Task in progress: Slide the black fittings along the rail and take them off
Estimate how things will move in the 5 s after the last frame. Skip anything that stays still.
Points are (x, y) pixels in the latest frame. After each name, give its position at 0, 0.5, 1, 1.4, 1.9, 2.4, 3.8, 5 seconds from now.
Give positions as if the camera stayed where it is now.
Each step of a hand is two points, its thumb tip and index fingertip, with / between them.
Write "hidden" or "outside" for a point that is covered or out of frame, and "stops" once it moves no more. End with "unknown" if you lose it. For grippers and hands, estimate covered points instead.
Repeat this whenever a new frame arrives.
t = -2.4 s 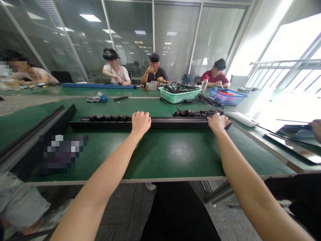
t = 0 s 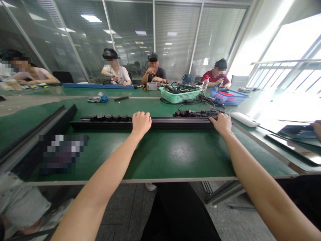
black fitting: (216, 118) (217, 118) (218, 117) (219, 118) (219, 117) (220, 118) (223, 118) (225, 118)
right hand: (211, 118)/(217, 118) (212, 117)/(218, 118) (214, 119)/(220, 119) (213, 119)/(221, 119) (213, 118)/(221, 119) (214, 117)/(222, 119) (218, 119)/(225, 119) (220, 120)/(228, 120)

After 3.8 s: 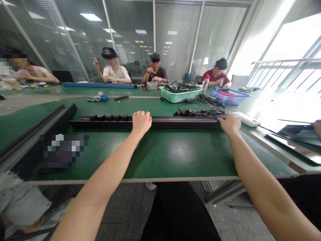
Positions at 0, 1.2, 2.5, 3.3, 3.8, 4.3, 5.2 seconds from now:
black fitting: (223, 117) (226, 118) (226, 117) (227, 117) (229, 117) (231, 117) (235, 116)
right hand: (219, 118)/(226, 119) (220, 119)/(228, 120) (221, 119)/(229, 120) (222, 119)/(231, 119) (224, 119)/(232, 119) (227, 119)/(235, 120) (237, 116)/(240, 114)

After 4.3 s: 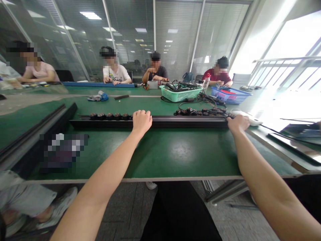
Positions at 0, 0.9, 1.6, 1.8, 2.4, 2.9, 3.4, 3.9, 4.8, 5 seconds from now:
black fitting: (232, 116) (236, 115) (179, 109) (174, 112) hidden hidden hidden hidden hidden hidden
left hand: (150, 116)/(150, 117) (150, 116)/(149, 117) (150, 116)/(149, 117) (150, 116)/(149, 117) (140, 107)/(141, 110) (136, 112)/(136, 115) (135, 115)/(138, 116) (136, 115)/(139, 117) (140, 114)/(141, 117) (140, 114)/(141, 117)
right hand: (228, 118)/(236, 119) (238, 115)/(242, 113) (178, 109)/(180, 108) (172, 112)/(176, 109) (156, 112)/(157, 112) (143, 117)/(145, 116) (144, 117)/(147, 117) (145, 118)/(148, 117) (147, 118)/(150, 118) (147, 117)/(150, 118)

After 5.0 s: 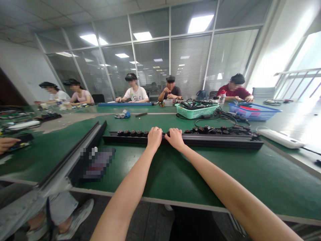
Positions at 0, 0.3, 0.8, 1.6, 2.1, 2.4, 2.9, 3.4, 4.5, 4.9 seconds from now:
black fitting: (168, 134) (168, 134) (168, 134) (170, 133) (170, 133) (170, 133) (171, 133) (173, 133) stops

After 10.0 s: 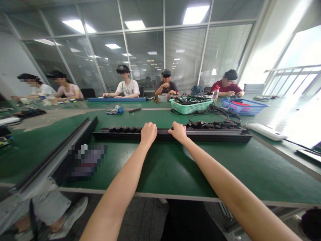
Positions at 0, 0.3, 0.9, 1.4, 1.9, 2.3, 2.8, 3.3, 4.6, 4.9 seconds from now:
black fitting: (173, 128) (173, 128) (174, 128) (175, 128) (174, 128) (175, 128) (177, 128) (177, 128) (178, 128) (179, 128)

